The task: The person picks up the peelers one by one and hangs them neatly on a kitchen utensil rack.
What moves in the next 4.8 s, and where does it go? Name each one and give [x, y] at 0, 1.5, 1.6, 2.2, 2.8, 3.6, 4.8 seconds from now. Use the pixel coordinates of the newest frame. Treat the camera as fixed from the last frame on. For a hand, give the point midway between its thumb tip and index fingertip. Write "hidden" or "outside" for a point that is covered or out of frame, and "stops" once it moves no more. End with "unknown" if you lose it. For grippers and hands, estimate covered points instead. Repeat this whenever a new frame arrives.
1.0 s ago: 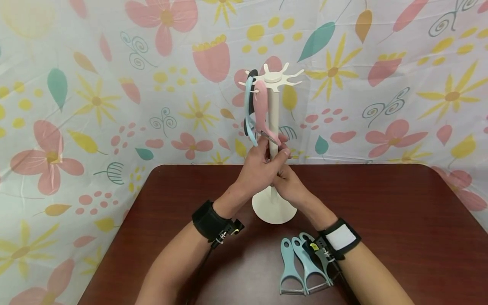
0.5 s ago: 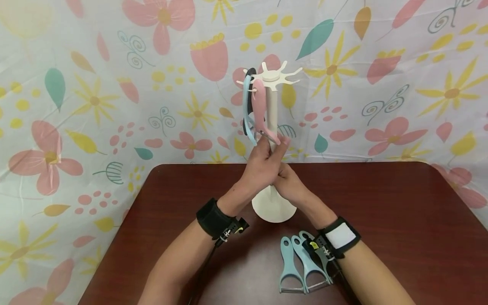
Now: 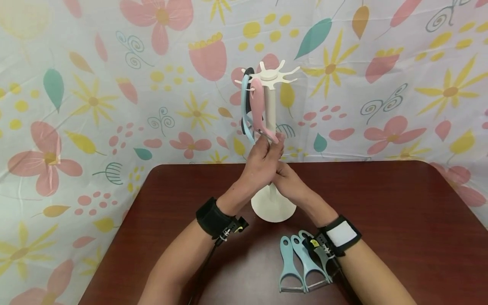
mint green peeler: [317, 252] [317, 252] [317, 252] [317, 252] [318, 252] [319, 251] [309, 222]
right hand: [274, 174] [317, 222] [320, 225] [329, 242] [328, 252] [331, 255] [318, 225]

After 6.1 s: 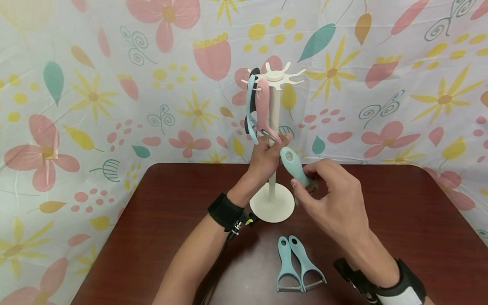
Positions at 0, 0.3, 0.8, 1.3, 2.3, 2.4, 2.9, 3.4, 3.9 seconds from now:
mint green peeler: [300, 175] [299, 160] [296, 128] [293, 110] [282, 108] stops
right hand: [307, 179] [308, 165] [307, 136] [304, 119] [294, 116] [293, 116] [297, 119] [303, 128] [321, 146]

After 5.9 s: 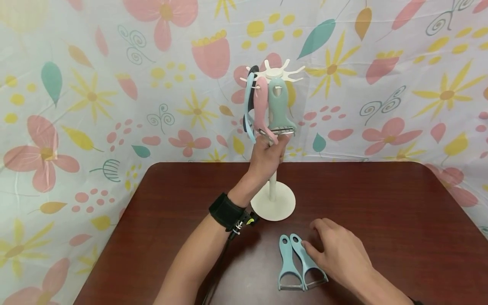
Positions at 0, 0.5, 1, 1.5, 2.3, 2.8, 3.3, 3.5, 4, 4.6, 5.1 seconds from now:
light blue peeler: [306, 260] [304, 258] [302, 256] [303, 257] [313, 240] [317, 226] [317, 208] [317, 202] [319, 174] [320, 144] [316, 121]
right hand: [315, 237] [312, 251] [310, 255] [312, 256] [319, 240] [322, 224] [322, 207] [322, 199] [326, 173] [330, 143] [326, 122]

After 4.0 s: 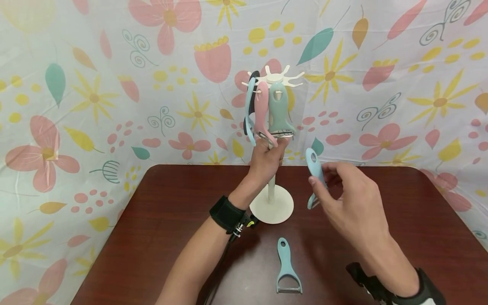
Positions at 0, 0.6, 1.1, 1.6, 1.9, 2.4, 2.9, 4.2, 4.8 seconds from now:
light blue peeler: [317, 176] [319, 147] [316, 125] [311, 108] [309, 103] [305, 102] [299, 105] [293, 105] [293, 105]
right hand: [324, 175] [329, 146] [324, 125] [319, 109] [317, 103] [314, 102] [308, 102] [310, 120] [312, 143]

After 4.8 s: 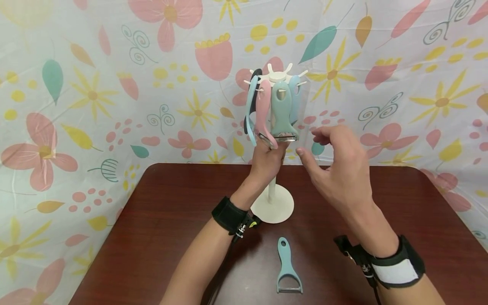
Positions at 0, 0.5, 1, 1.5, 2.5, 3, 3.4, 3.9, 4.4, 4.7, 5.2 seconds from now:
turquoise blue peeler: [287, 265] [287, 265] [287, 265] [287, 265] [287, 265] [285, 264] [284, 262] [285, 262] [288, 260] [288, 256] [296, 238]
right hand: [315, 143] [310, 161] [303, 186] [303, 207] [295, 247] [294, 256] [293, 257] [293, 256] [297, 256] [297, 252] [302, 237]

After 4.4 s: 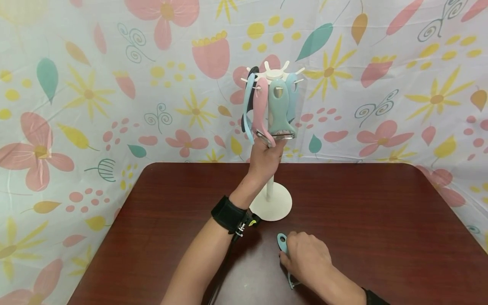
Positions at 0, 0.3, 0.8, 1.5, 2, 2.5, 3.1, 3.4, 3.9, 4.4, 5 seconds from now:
turquoise blue peeler: [287, 257] [287, 253] [294, 235] [299, 217] [307, 191] [312, 174] [312, 155] [313, 147] [314, 131] [315, 119] [312, 105]
right hand: [295, 253] [296, 249] [300, 234] [300, 214] [310, 187] [316, 169] [320, 150] [321, 142] [323, 125] [324, 113] [322, 99]

